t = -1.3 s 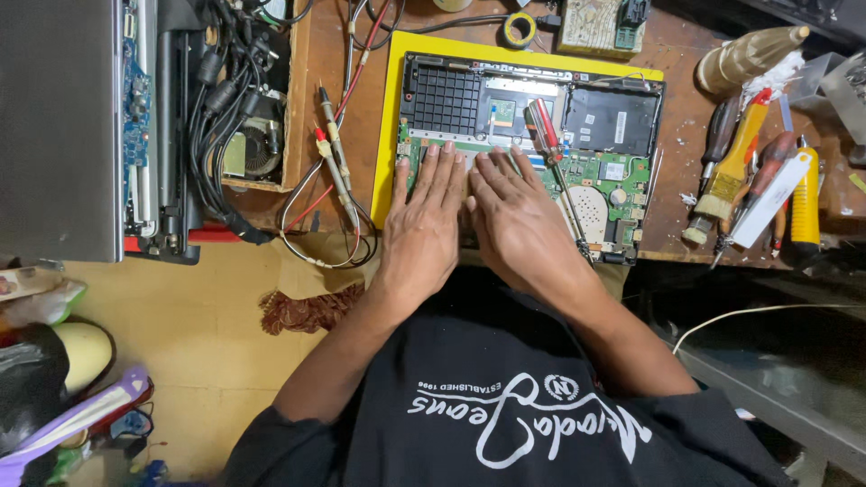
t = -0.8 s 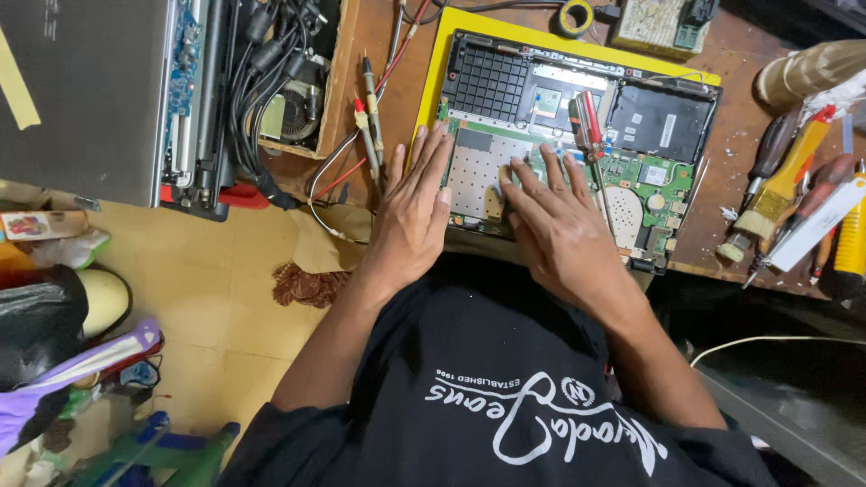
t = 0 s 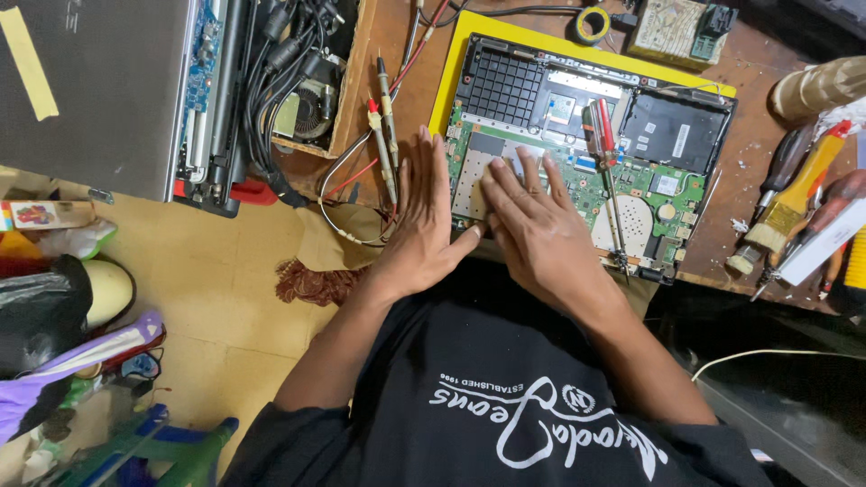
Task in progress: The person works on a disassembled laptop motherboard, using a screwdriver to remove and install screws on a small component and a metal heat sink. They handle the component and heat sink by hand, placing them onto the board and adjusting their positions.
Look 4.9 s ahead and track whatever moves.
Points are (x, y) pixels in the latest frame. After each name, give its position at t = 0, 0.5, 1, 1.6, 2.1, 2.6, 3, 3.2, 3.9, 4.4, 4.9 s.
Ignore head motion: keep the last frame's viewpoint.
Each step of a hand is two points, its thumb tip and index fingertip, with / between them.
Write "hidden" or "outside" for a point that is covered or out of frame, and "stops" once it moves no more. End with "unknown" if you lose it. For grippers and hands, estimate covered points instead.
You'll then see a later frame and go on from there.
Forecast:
red-handled screwdriver: (608, 180) (608, 180) (608, 180) (608, 180) (616, 181) (826, 176) (824, 194) (841, 210) outside (829, 207) (796, 203)
left hand: (476, 231)/(441, 138) (471, 227)/(431, 138) (472, 224)/(468, 143) (519, 194)/(525, 136) (552, 196)/(558, 138) (590, 213)/(604, 168) (659, 248)/(677, 200) (664, 251)/(680, 200) (621, 195)/(627, 171) (540, 139)/(544, 119) (547, 142)/(553, 141)
right hand: (491, 220)/(481, 173) (481, 223)/(476, 176) (484, 219)/(482, 168) (551, 199)/(548, 165) (610, 224)/(625, 226) (798, 227)/(781, 207) (778, 236)/(765, 221) (782, 241)/(769, 228) (807, 256)/(804, 247) (775, 233)/(771, 212) (754, 226)/(730, 233)

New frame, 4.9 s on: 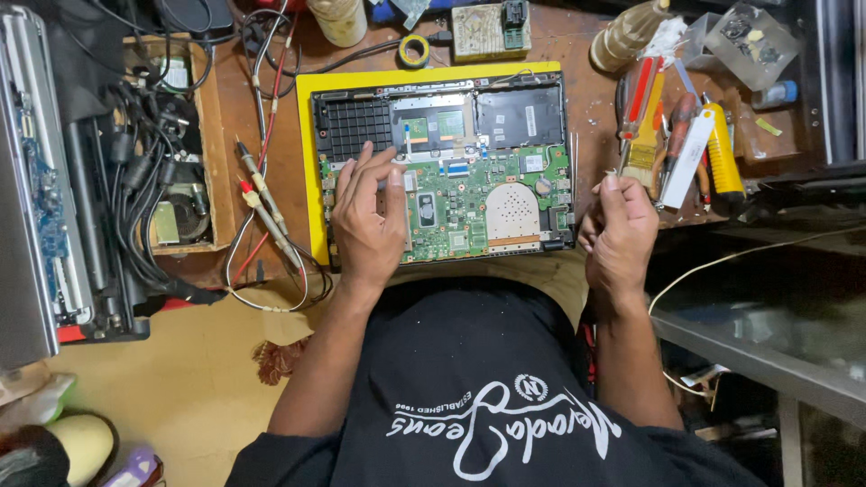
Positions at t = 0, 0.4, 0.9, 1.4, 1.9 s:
red-handled screwdriver: (625, 152) (656, 151) (638, 134) outside outside
left hand: (394, 175)/(404, 169) (445, 178)/(448, 173) (489, 180)/(499, 175) outside outside
right hand: (610, 179)/(596, 191) (627, 177)/(617, 200) (596, 168)/(595, 169) outside outside

